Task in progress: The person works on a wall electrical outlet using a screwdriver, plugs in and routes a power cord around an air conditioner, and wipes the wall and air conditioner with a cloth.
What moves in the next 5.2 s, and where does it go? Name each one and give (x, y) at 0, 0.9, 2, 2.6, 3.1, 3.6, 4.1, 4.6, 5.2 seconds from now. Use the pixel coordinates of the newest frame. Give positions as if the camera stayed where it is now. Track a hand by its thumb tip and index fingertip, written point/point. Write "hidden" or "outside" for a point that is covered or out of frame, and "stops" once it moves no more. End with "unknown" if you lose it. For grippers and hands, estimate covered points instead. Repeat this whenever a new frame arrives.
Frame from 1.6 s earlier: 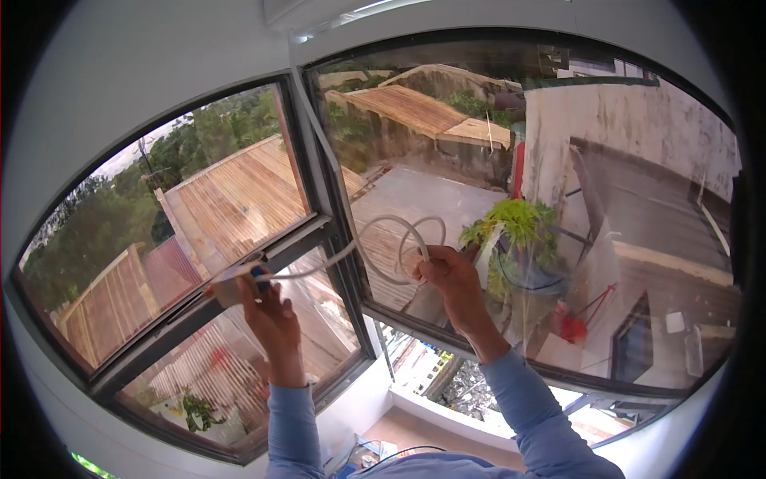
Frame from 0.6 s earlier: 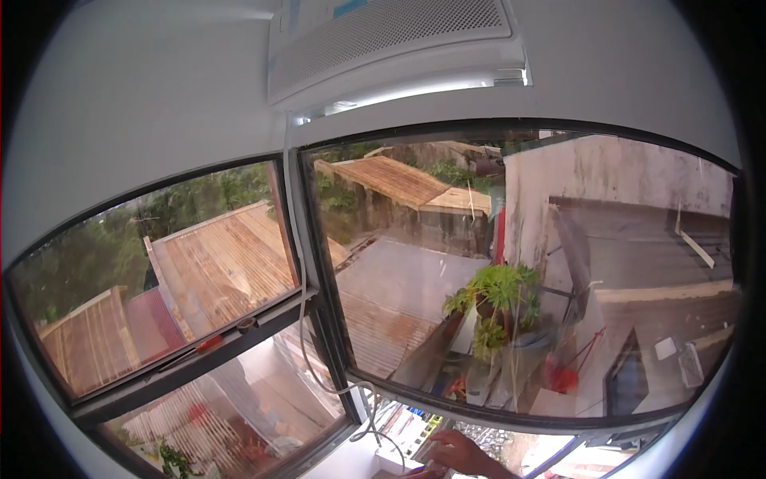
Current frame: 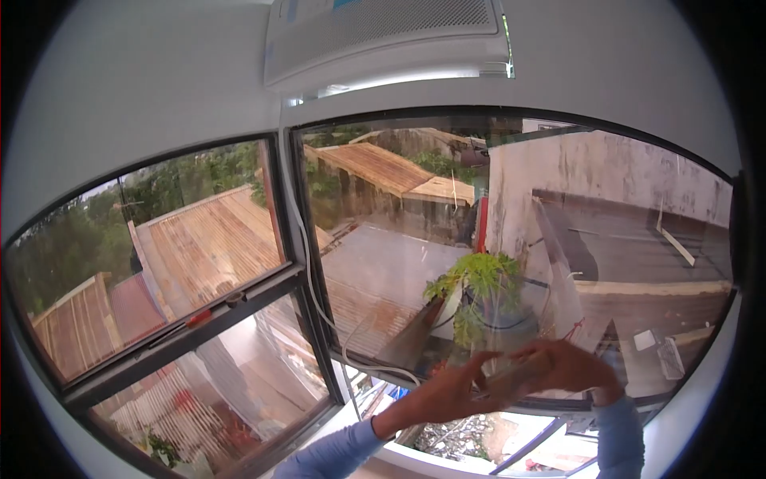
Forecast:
white power cord with plug: (365, 368) (523, 283) outside outside outside outside outside outside (300, 88)
small blue and brown cardboard box: (515, 377) hidden hidden hidden (558, 324) (487, 380) hidden hidden hidden
left hand: (500, 404)/(498, 352) (503, 312)/(494, 301) (260, 1)/(266, 13) outside outside outside outside (232, 0)/outside (299, 62)/(305, 62)

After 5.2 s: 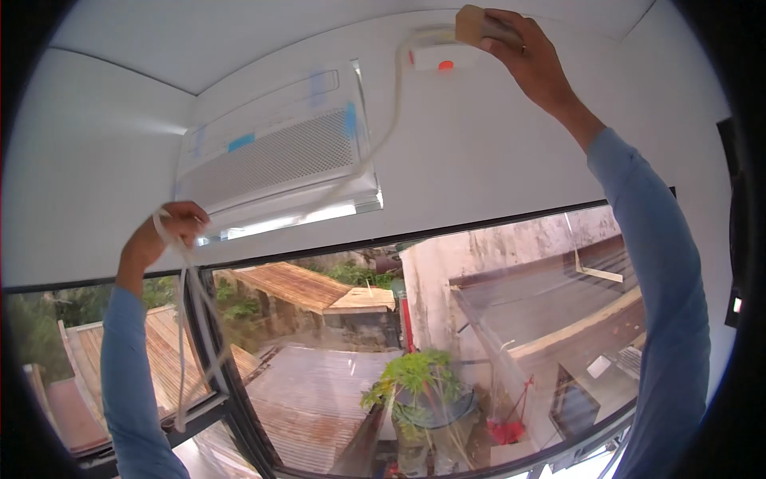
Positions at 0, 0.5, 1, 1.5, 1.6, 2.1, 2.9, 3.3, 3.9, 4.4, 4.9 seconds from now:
white power cord with plug: (189, 266) (351, 456) (297, 469) (235, 460) (243, 458) (275, 442) (271, 463) (283, 456) (288, 452) stops
small blue and brown cardboard box: (481, 29) (441, 114) (380, 325) (347, 472) (348, 468) (360, 457) (367, 475) (363, 470) (367, 474) stops
left hand: (194, 224)/(200, 222) (259, 445)/(275, 416) (246, 440)/(238, 421) outside/(355, 455) outside/(348, 450) (375, 473)/(348, 444) (357, 478)/(366, 466) outside/(357, 454) (355, 470)/(356, 458) (361, 469)/(358, 460) (353, 468)/(365, 466)
right hand: (489, 41)/(490, 16) (457, 134)/(451, 91) (403, 354)/(380, 314) outside/(345, 474) outside/(358, 454) (363, 471)/(377, 430) (376, 473)/(374, 450) outside/(379, 466) outside/(384, 477) outside (376, 478)/(384, 476)

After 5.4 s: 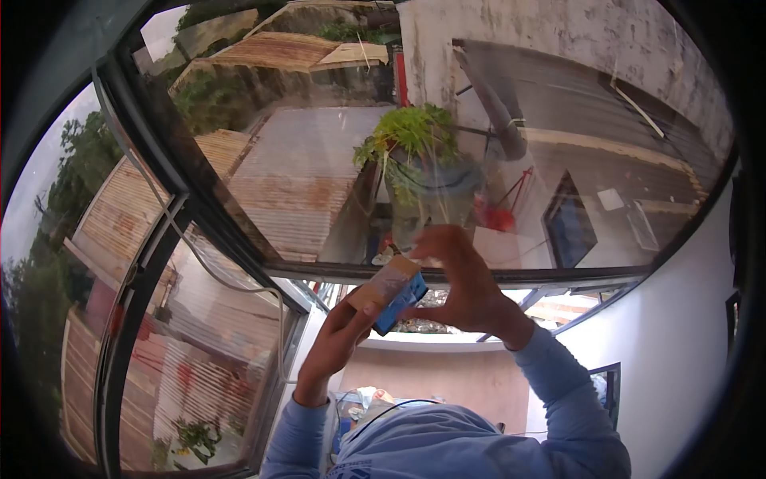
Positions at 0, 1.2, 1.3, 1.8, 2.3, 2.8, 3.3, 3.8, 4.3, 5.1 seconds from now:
white power cord with plug: (257, 290) (256, 291) (257, 285) (255, 280) (263, 281) (267, 275) (277, 285) (268, 294) (277, 275) (265, 289)
small blue and brown cardboard box: (393, 293) (399, 294) (400, 294) (379, 314) (370, 336) (358, 333) (349, 342) (373, 347) (370, 330) (370, 342)
left hand: (375, 308)/(377, 288) (389, 328)/(374, 293) (391, 329)/(372, 294) (370, 341)/(357, 288) (369, 329)/(366, 291) (363, 326)/(348, 309) (316, 310)/(349, 306) (349, 314)/(365, 311) (369, 321)/(358, 318) (362, 321)/(356, 323)
right hand: (403, 308)/(407, 263) (410, 319)/(416, 279) (413, 317)/(419, 279) (395, 347)/(395, 299) (391, 351)/(393, 337) (379, 351)/(386, 345) (383, 348)/(373, 321) (389, 362)/(393, 344) (383, 346)/(388, 338) (386, 352)/(386, 343)

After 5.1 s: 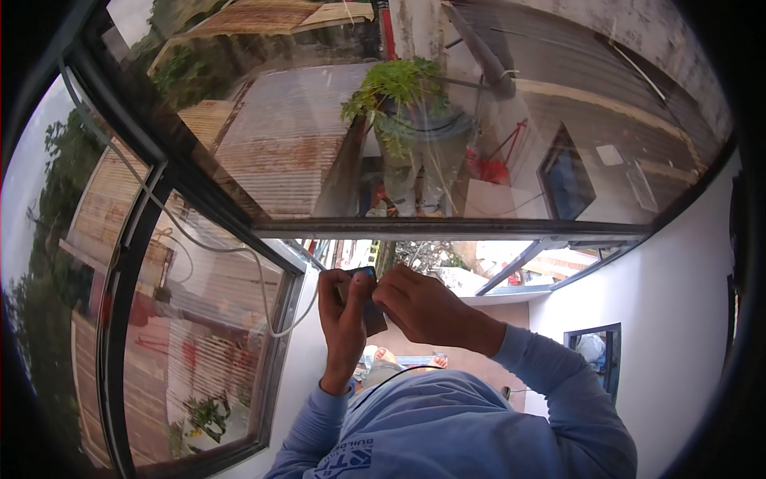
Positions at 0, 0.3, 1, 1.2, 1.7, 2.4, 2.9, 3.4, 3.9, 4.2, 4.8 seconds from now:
white power cord with plug: (245, 249) (251, 248) (251, 247) (254, 248) (258, 243) (267, 255) (285, 278) (284, 274) (289, 267) (275, 267) (279, 263)
small blue and brown cardboard box: (365, 299) (344, 300) (365, 315) (370, 315) (389, 327) (397, 355) (401, 369) (397, 361) (408, 346) (399, 348) (375, 346)
left hand: (355, 275)/(349, 278) (312, 272)/(326, 275) (328, 293)/(353, 288) (335, 297)/(350, 288) (363, 328)/(375, 309) (371, 356)/(380, 349) (385, 370)/(390, 361) (389, 371)/(391, 362) (386, 369)/(384, 362) (357, 326)/(354, 323) (355, 335)/(372, 324)
right hand: (384, 310)/(383, 300) (383, 312)/(376, 292) (382, 316)/(381, 305) (385, 310)/(384, 305) (392, 315)/(389, 309) (411, 354)/(409, 352) (415, 378)/(412, 375) (410, 365)/(410, 361) (425, 341)/(424, 338) (419, 345)/(420, 341) (403, 342)/(398, 322)

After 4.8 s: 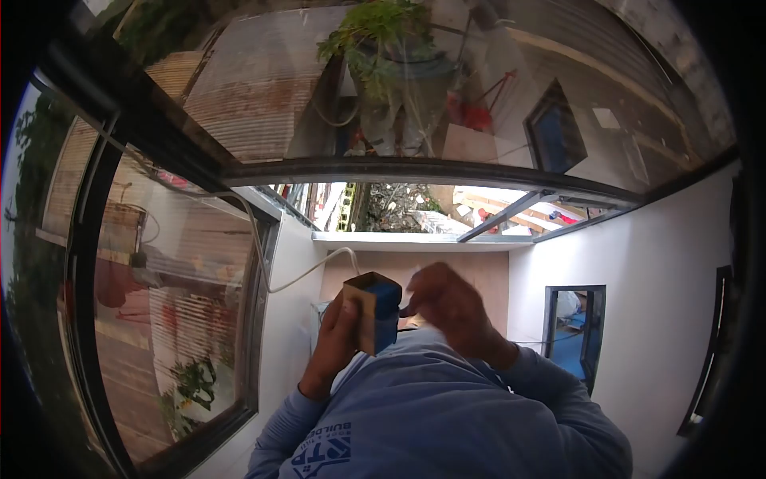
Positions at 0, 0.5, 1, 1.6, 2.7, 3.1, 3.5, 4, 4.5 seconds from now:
white power cord with plug: (251, 216) (274, 280) (241, 249) (262, 239) (230, 234) (241, 237) (230, 233) (239, 240) (213, 248)
small blue and brown cardboard box: (373, 311) (359, 320) (379, 307) (384, 308) (382, 283) (386, 277) (381, 285) (393, 308) (382, 295)
left hand: (350, 300)/(368, 284) (324, 299)/(361, 292) (347, 290)/(371, 287) (364, 287)/(387, 279) (371, 302)/(358, 267) (368, 296)/(365, 267) (366, 304)/(362, 264) (374, 317)/(387, 297) (363, 309)/(364, 304)
right hand: (413, 309)/(406, 285) (394, 312)/(385, 298) (421, 297)/(412, 305) (398, 315)/(421, 274) (389, 311)/(397, 257) (392, 307)/(394, 257) (384, 312)/(388, 265) (397, 307)/(390, 300) (391, 314)/(389, 285)

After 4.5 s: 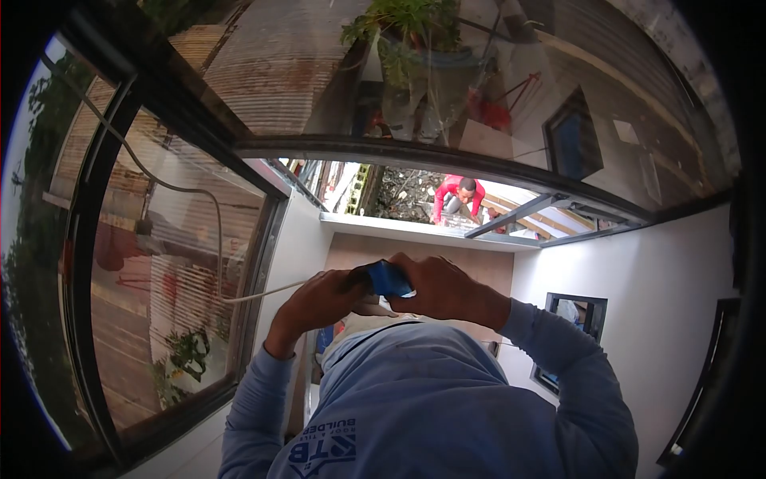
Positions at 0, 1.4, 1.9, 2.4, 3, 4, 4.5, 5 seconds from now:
white power cord with plug: (219, 216) (190, 227) (186, 215) (186, 195) (173, 205) (112, 165) (120, 168) (110, 170)
small blue and brown cardboard box: (387, 279) (306, 263) (276, 262) (262, 263) (247, 258) (71, 414) (78, 418) hidden
left hand: (365, 292)/(366, 287) (289, 266)/(283, 244) (266, 273)/(241, 246) (260, 272)/(236, 247) (245, 270)/(222, 244) (245, 287)/(239, 271) (234, 299)/(230, 286) (227, 296)/(222, 283)
right hand: (394, 300)/(394, 270) (312, 269)/(317, 244) (269, 217)/(266, 211) (265, 262)/(247, 241) (248, 253)/(244, 236) (73, 411)/(59, 399) (90, 420)/(65, 413) unknown

